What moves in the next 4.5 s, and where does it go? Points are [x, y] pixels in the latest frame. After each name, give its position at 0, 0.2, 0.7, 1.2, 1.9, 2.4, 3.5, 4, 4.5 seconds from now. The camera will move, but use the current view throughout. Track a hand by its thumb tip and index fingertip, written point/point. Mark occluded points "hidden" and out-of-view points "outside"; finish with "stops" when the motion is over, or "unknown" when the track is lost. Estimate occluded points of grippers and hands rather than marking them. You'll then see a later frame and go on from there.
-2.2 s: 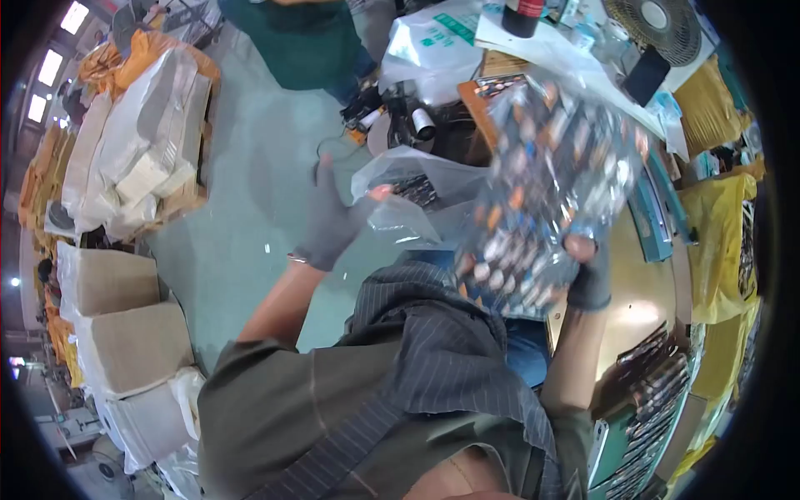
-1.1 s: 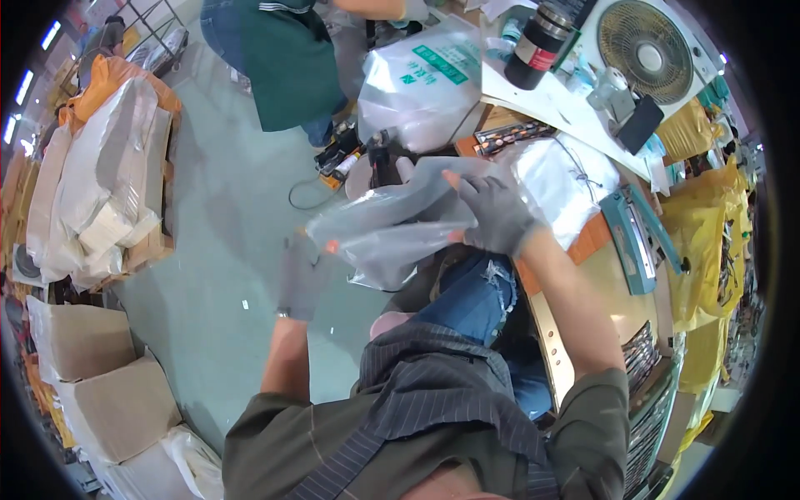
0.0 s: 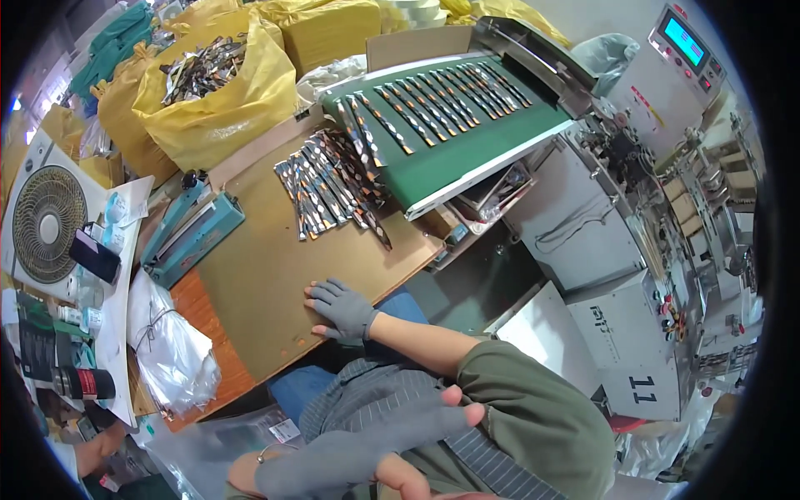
bundle of patterned wrapped sticks: [325, 185] [325, 185] [325, 185] [325, 185] [305, 195] [309, 192] [314, 200] [296, 211] [242, 245]
small clear plastic bag: hidden hidden hidden hidden hidden [177, 351] [203, 358] [252, 243] [212, 232]
left hand: outside outside outside outside outside [178, 355]/[175, 359] [251, 345]/[235, 323] [280, 192]/[294, 196] [244, 241]/[225, 227]
right hand: [317, 331]/[310, 302] [317, 330]/[312, 301] [318, 326]/[313, 298] [360, 238]/[374, 215] [333, 209]/[343, 188] [326, 292]/[322, 270] [238, 223]/[241, 218] [290, 195]/[304, 185] [269, 206]/[266, 219]

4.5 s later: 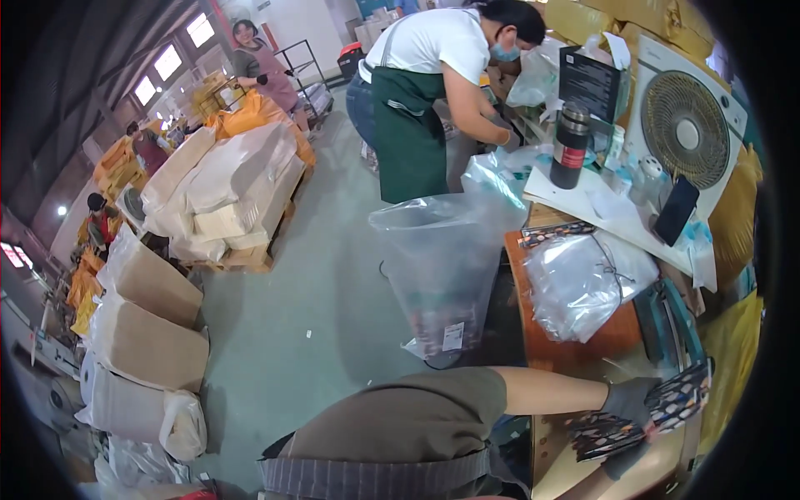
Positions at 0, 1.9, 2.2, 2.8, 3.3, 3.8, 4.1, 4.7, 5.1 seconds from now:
bundle of patterned wrapped sticks: [644, 415] [636, 426] [642, 425] [639, 432] [609, 395] [625, 356] [627, 360] [615, 364] [615, 364]
small clear plastic bag: [669, 394] [633, 427] [645, 422] [638, 431] [612, 393] [627, 354] [627, 360] [615, 364] [615, 364]
left hand: [649, 435]/[664, 400] [649, 377]/[644, 372] [670, 365]/[672, 361] [659, 409]/[663, 403] [627, 378]/[623, 376] [649, 332]/[637, 332] [641, 341]/[629, 341] [591, 298]/[588, 288] [599, 287]/[593, 297]
right hand: [652, 430]/[642, 417] [670, 448]/[670, 452] [670, 453]/[669, 456] [647, 424]/[663, 416] [659, 376]/[657, 387] [714, 329]/[716, 342] [690, 366]/[689, 371] [642, 451]/[661, 447] [622, 414]/[629, 404]

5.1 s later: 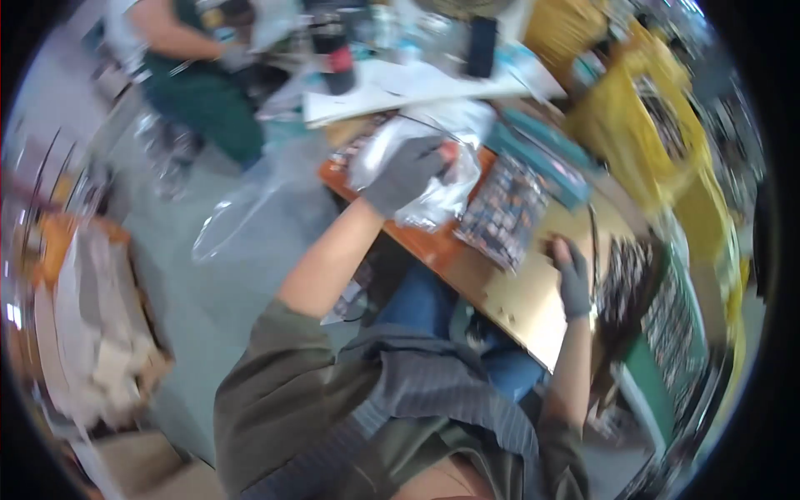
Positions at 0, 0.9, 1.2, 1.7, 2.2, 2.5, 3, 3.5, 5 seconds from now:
bundle of patterned wrapped sticks: [638, 287] [659, 298] [633, 275] [612, 264] [622, 266] [622, 270] [589, 276] [572, 290] [508, 358]
small clear plastic bag: [431, 169] [516, 216] [516, 201] [526, 207] [530, 211] [536, 212] [541, 226] [530, 218] [560, 260]
left hand: [446, 159]/[446, 171] [549, 246]/[546, 235] [561, 232]/[548, 215] [558, 249]/[554, 217] [562, 254]/[559, 223] [574, 255]/[564, 225] [574, 257]/[562, 245] [563, 257]/[547, 245] [531, 304]/[528, 293]
right hand: [555, 244]/[553, 230] [597, 264]/[630, 264] [607, 262]/[628, 269] [688, 335]/[690, 351] [668, 298]/[679, 305] [626, 253]/[635, 263] [573, 254]/[560, 250] [565, 260]/[554, 262] [570, 258]/[538, 245]

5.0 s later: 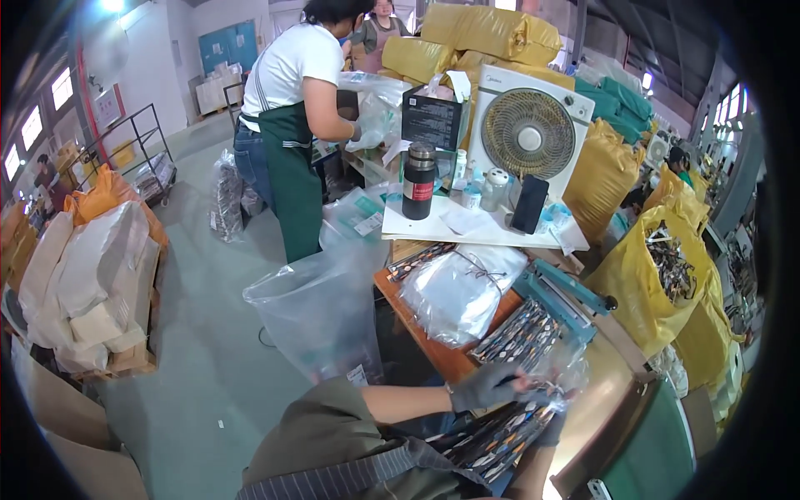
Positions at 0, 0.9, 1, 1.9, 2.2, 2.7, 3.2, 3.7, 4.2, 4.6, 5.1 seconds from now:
bundle of patterned wrapped sticks: [500, 435] [495, 440] [498, 436] [575, 378] [565, 407] [579, 398] [572, 393] [561, 365] [533, 369] [517, 375] [536, 371]
small clear plastic bag: [554, 375] [507, 426] [509, 424] [575, 378] [565, 407] [579, 396] [572, 393] [561, 365] [536, 367] [521, 374] [539, 368]
left hand: [525, 407]/[524, 400] [482, 457]/[467, 447] [483, 455]/[469, 444] [582, 341]/[577, 339] [601, 366]/[597, 362] [576, 353]/[574, 348] [582, 350]/[580, 349] [598, 335]/[600, 339] [552, 375]/[559, 347] [536, 378]/[537, 354] [548, 359]/[540, 352]
right hand: [566, 387]/[541, 375] [496, 464]/[498, 460] [510, 459]/[516, 457] [632, 387]/[634, 384] [601, 376]/[605, 373] [622, 394]/[622, 394] [627, 398]/[628, 398] [598, 363]/[621, 349] [593, 339]/[595, 354] [583, 350]/[588, 347] [616, 293]/[617, 305]

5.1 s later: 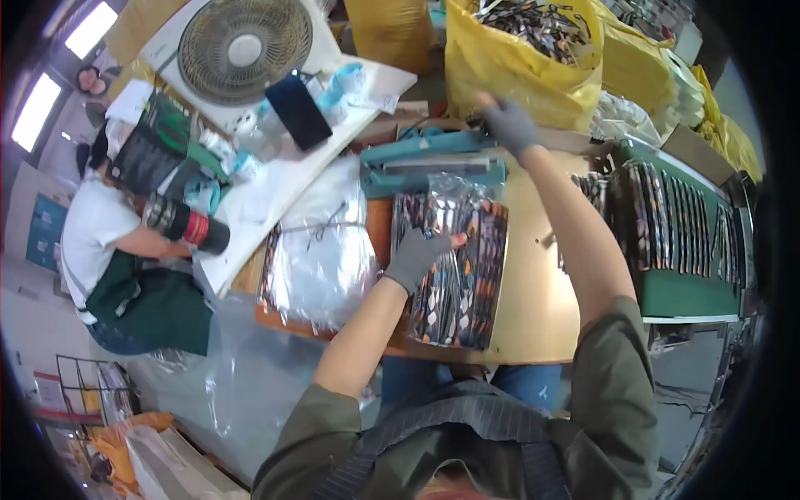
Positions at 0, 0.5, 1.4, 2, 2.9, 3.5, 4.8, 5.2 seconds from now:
large clear plastic sack: [256, 381] [256, 381] [256, 381] [268, 390] [269, 429] [269, 421] [262, 413] [262, 413]
teal heat sealer: [431, 165] [412, 153] [421, 163] stops
bundle of patterned wrapped sticks: [410, 219] [405, 238] [395, 282] [185, 345] hidden hidden hidden hidden
bundle of patterned wrapped sticks: [460, 269] [433, 229] [417, 291] [178, 367] [288, 406] [287, 403] hidden hidden
bundle of patterned wrapped sticks: [662, 222] [662, 222] [662, 222] [662, 222] [662, 222] [662, 222] [528, 233] [495, 263]
small clear plastic bag: [410, 219] [405, 238] [395, 282] [185, 345] hidden hidden hidden hidden
small clear plastic bag: [460, 262] [433, 229] [416, 289] [178, 367] [288, 406] [287, 403] hidden hidden
left hand: [461, 243]/[448, 233] [427, 203]/[398, 199] [408, 288]/[402, 264] [232, 394]/[232, 400] [218, 461]/[237, 471] [223, 408]/[196, 401] [524, 201]/[520, 212] [495, 301]/[493, 231]
right hand: [476, 101]/[489, 109] [470, 132]/[477, 122] [438, 312]/[431, 291] [186, 345]/[187, 324] [315, 366]/[272, 353] [320, 436]/[307, 425] [534, 206]/[525, 211] [507, 294]/[527, 199]

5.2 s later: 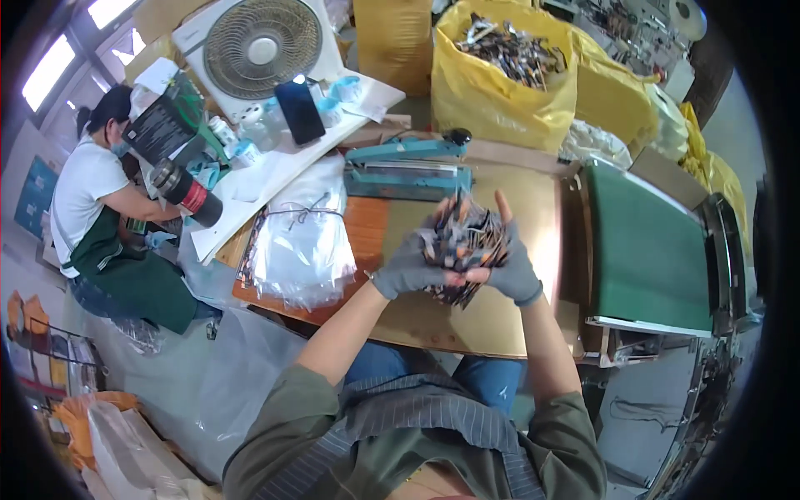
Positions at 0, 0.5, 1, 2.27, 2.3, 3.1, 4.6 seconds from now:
teal heat sealer: [406, 171] [406, 171] [406, 171] [406, 171] [406, 171] [406, 171] [401, 154]
bundle of patterned wrapped sticks: [462, 247] [409, 363] [426, 371] [427, 362] [428, 361] [463, 224] [407, 224]
small clear plastic bag: [304, 237] [304, 237] [304, 246] [424, 336] [424, 335] [465, 224] [409, 221]
left hand: [461, 283]/[464, 223] [400, 313]/[419, 301] [292, 225]/[300, 239] [438, 394]/[433, 385] [444, 387]/[433, 378] [432, 181]/[411, 179] [407, 199]/[408, 200]
right hand: [468, 269]/[494, 194] [400, 292]/[391, 293] [419, 297]/[405, 289] [465, 317]/[457, 314] [467, 324]/[464, 319] [503, 178]/[504, 176] [424, 104]/[443, 106]

